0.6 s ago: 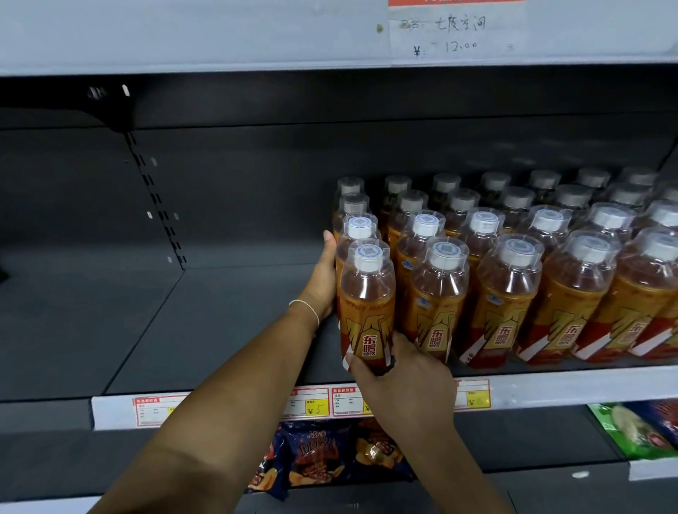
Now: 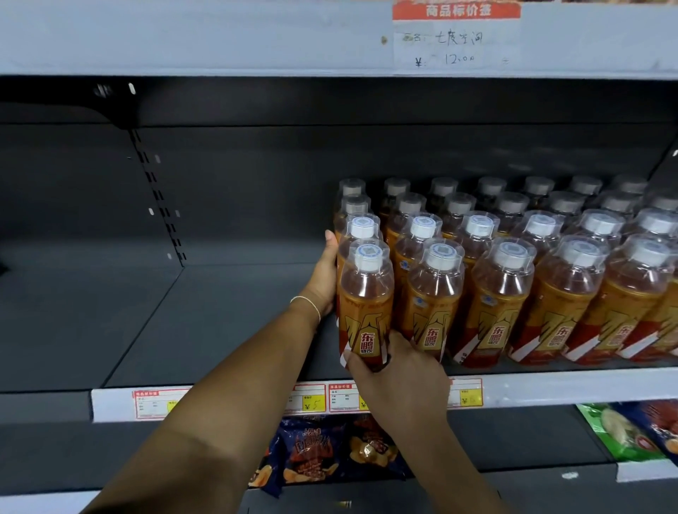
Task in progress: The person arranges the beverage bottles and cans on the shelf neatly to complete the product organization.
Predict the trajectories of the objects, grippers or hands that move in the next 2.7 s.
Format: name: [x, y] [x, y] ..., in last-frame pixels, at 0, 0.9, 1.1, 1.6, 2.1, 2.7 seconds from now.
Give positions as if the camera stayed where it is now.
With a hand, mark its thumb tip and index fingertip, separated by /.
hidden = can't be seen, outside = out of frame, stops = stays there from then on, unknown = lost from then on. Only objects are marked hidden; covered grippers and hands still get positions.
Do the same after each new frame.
left hand: [330, 231]/[373, 242] [332, 271]/[347, 262] [397, 340]/[343, 275] [392, 339]/[353, 290] [392, 339]/[354, 292] [376, 353]/[356, 331]
right hand: [346, 347]/[375, 345] [362, 353]/[383, 350] [406, 358]/[424, 370] [412, 364]/[431, 366] [412, 361]/[430, 362] [415, 352]/[434, 362]

